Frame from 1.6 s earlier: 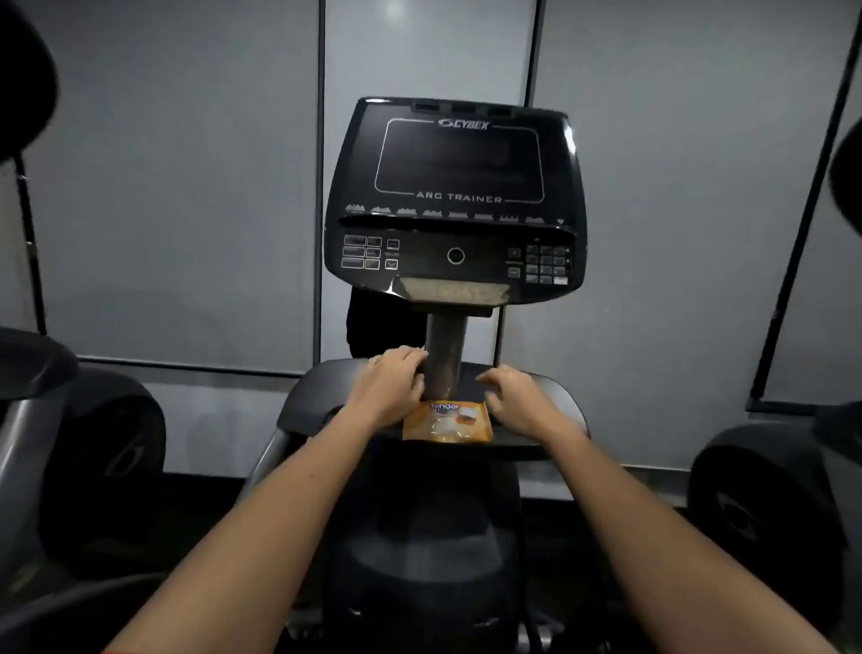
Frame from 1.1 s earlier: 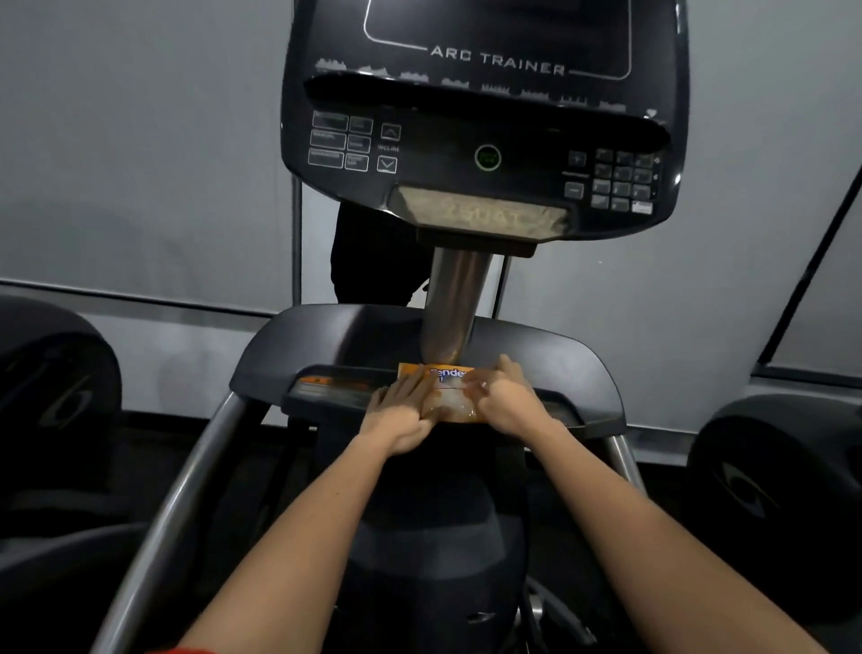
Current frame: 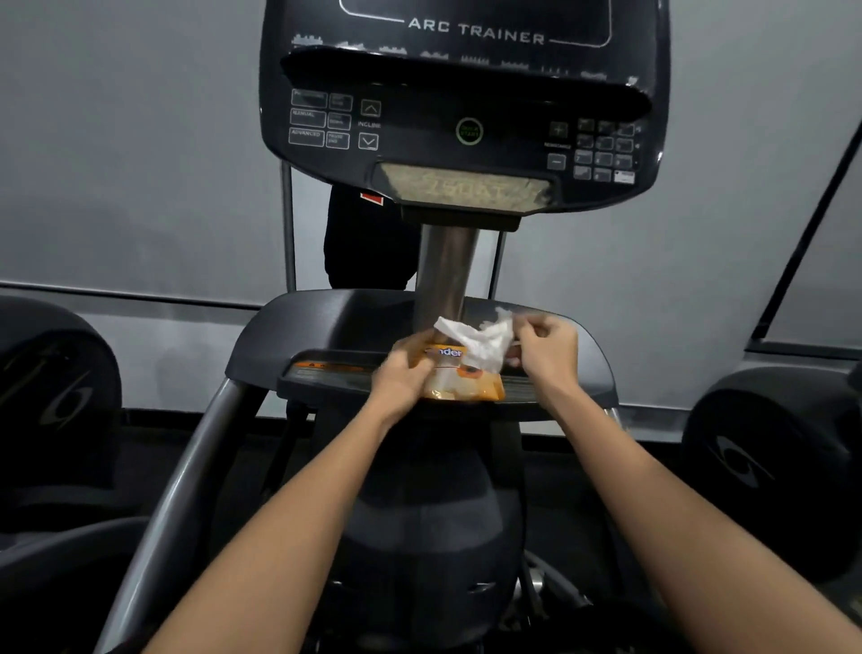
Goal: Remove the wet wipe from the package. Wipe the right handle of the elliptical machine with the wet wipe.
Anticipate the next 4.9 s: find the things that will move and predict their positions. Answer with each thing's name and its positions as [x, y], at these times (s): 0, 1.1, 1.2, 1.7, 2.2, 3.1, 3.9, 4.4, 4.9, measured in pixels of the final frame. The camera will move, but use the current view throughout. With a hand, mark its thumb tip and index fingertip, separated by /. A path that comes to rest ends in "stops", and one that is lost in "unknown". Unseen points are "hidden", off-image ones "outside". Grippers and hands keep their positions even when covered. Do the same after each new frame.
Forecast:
white wet wipe: [481, 338] hidden hidden outside outside outside outside outside outside

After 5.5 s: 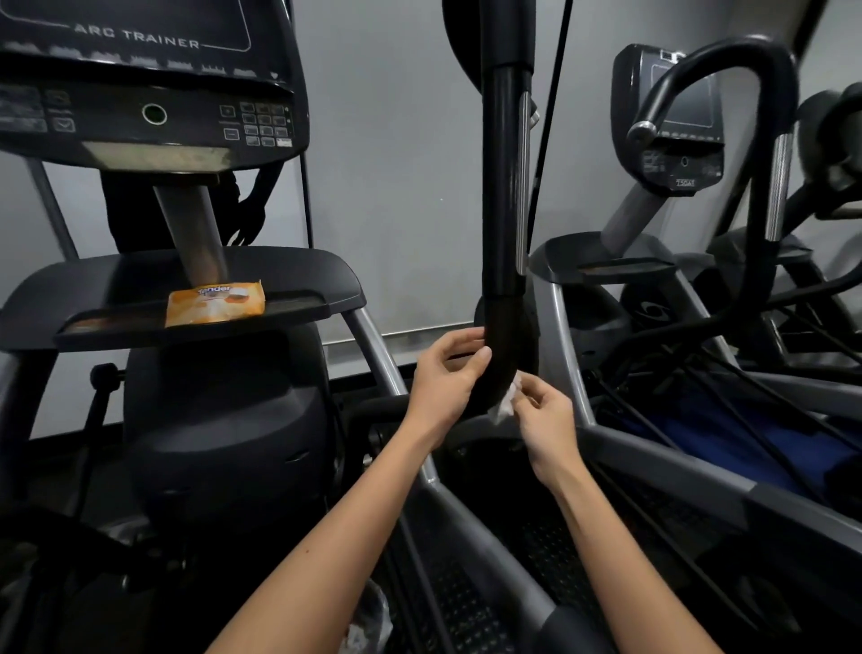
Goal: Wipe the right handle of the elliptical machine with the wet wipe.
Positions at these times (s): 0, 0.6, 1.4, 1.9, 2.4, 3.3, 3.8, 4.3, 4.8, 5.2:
white wet wipe: [508, 401] [509, 368] [519, 337] [516, 387] [501, 387] [528, 320] [510, 320] [529, 318] [511, 345] [505, 363]
left hand: [488, 349]/[490, 331] [486, 345]/[487, 328] [486, 345]/[487, 326] [486, 348]/[489, 329] [487, 350]/[490, 332] [494, 314]/[494, 296] [494, 313]/[492, 297] [492, 317]/[495, 302] [488, 317]/[491, 300] [486, 321]/[490, 302]
right hand: [510, 389]/[498, 371] [518, 372]/[516, 348] [527, 325]/[522, 309] [518, 378]/[495, 356] [507, 394]/[507, 372] [519, 306]/[503, 298] [513, 321]/[518, 302] [515, 306]/[498, 292] [516, 341]/[516, 327] [509, 363]/[507, 349]

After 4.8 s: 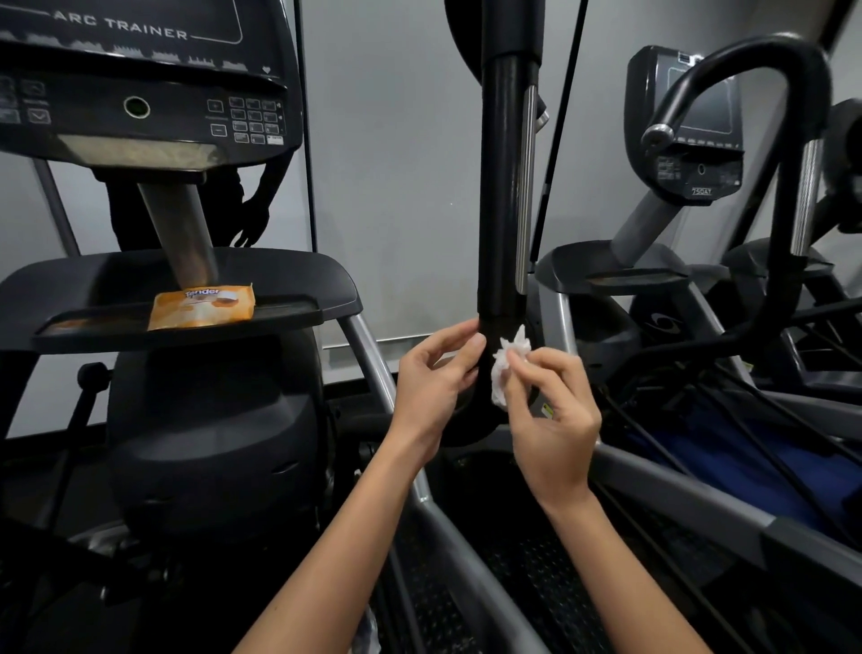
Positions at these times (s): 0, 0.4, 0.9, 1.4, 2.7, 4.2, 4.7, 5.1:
white wet wipe: [506, 367] [499, 388] [502, 385] [526, 350] [527, 337] [525, 359] [524, 341] [509, 377]
right hand: [513, 363]/[513, 347] [504, 388]/[502, 372] [506, 383]/[503, 368] [515, 332]/[509, 323] [530, 318]/[521, 308] [497, 330]/[479, 334] [524, 317]/[518, 304] [516, 381]/[515, 363]

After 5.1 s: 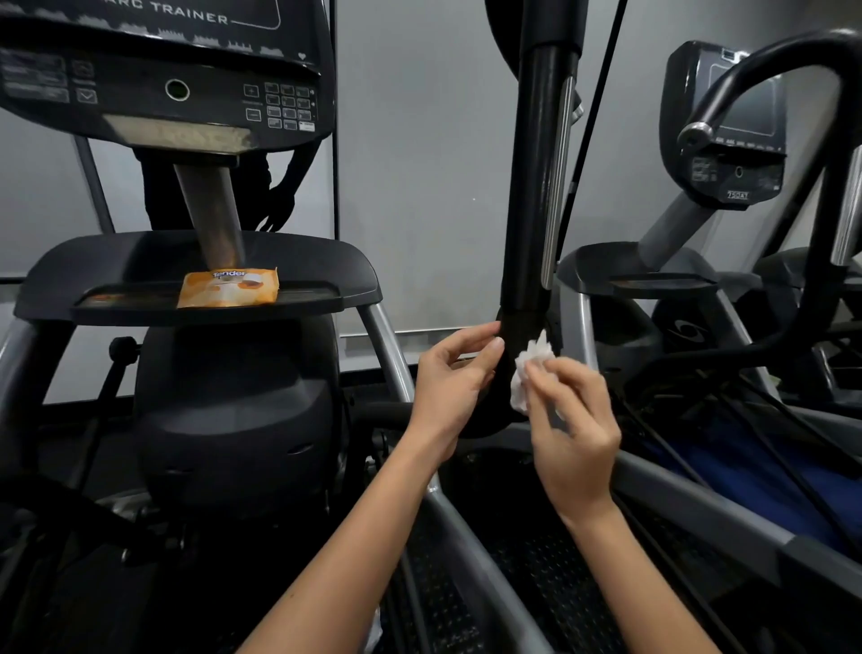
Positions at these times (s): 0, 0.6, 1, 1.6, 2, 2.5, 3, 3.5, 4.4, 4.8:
white wet wipe: [528, 371] [522, 386] [549, 342] [543, 370] [534, 401] [521, 421] [508, 381] [503, 369] [505, 376] [494, 377]
left hand: [504, 341]/[508, 322] [502, 343]/[507, 321] [501, 350]/[508, 328] [495, 373]/[504, 357] [496, 373]/[504, 357] [496, 375]/[500, 357] [507, 389]/[510, 378] [492, 369]/[500, 356] [491, 375]/[495, 351] [482, 379]/[492, 356]
right hand: [535, 375]/[534, 358] [527, 390]/[526, 372] [553, 328]/[553, 311] [548, 355]/[548, 337] [544, 386]/[542, 370] [527, 406]/[523, 386] [524, 410]/[523, 376] [537, 369]/[539, 343] [534, 370]/[535, 345] [531, 370]/[532, 346]

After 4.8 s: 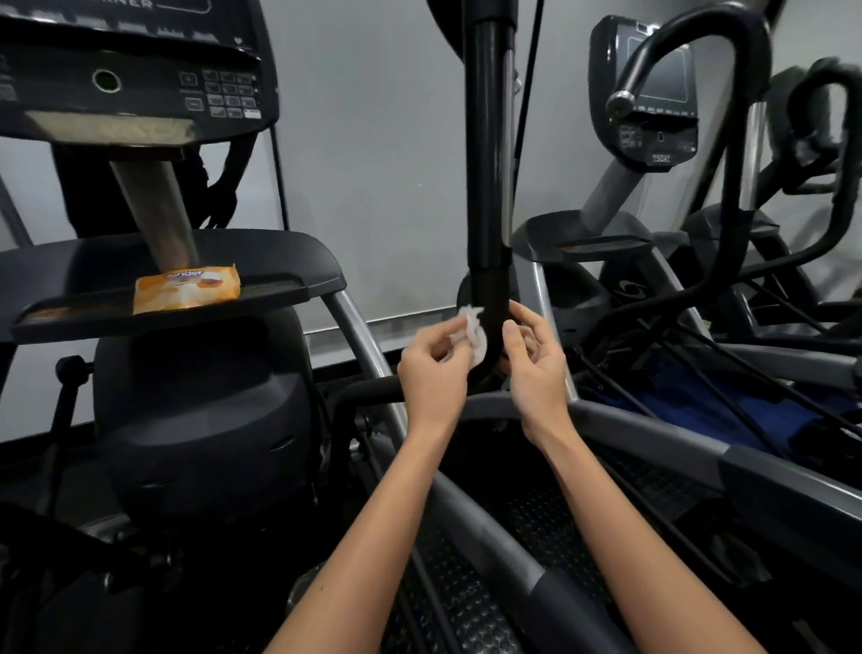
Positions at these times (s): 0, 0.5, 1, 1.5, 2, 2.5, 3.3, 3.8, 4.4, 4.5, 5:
white wet wipe: [471, 334] [488, 331] [491, 325] [473, 318] [475, 296] [483, 296] [498, 272] [499, 274] [463, 274] [468, 305] [468, 299]
left hand: [461, 338]/[467, 316] [480, 324]/[478, 303] [485, 321]/[489, 296] [469, 315]/[472, 292] [473, 298]/[470, 268] [474, 293]/[472, 268] [486, 286]/[490, 260] [494, 283]/[496, 261] [467, 275]/[468, 263] [477, 280]/[481, 267] [481, 278]/[499, 271]
right hand: [503, 325]/[503, 302] [508, 323]/[506, 303] [506, 325]/[505, 304] [505, 324]/[503, 304] [525, 313]/[503, 302] [509, 296]/[506, 277] stops

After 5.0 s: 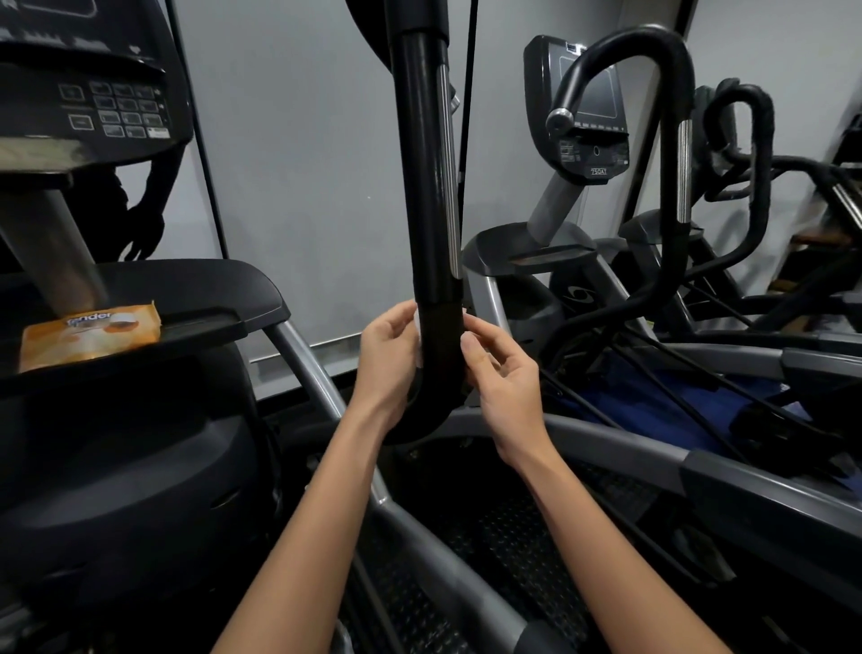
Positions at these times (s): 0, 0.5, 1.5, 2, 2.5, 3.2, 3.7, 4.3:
white wet wipe: [418, 337] [428, 345] [418, 355] [442, 390] [457, 375] [465, 381] [470, 314] [468, 321]
left hand: [429, 313]/[449, 304] [431, 353]/[425, 322] [420, 358]/[425, 331] [430, 375]/[436, 362] [435, 372]/[431, 351] [423, 361]/[429, 333] [422, 358]/[428, 330] [407, 269]/[411, 249]
right hand: [459, 336]/[455, 312] [461, 337]/[456, 314] [461, 339]/[456, 318] [464, 387]/[462, 360] [470, 359]/[469, 351] [459, 371]/[446, 356] [467, 305]/[455, 305] [453, 302]/[437, 295]

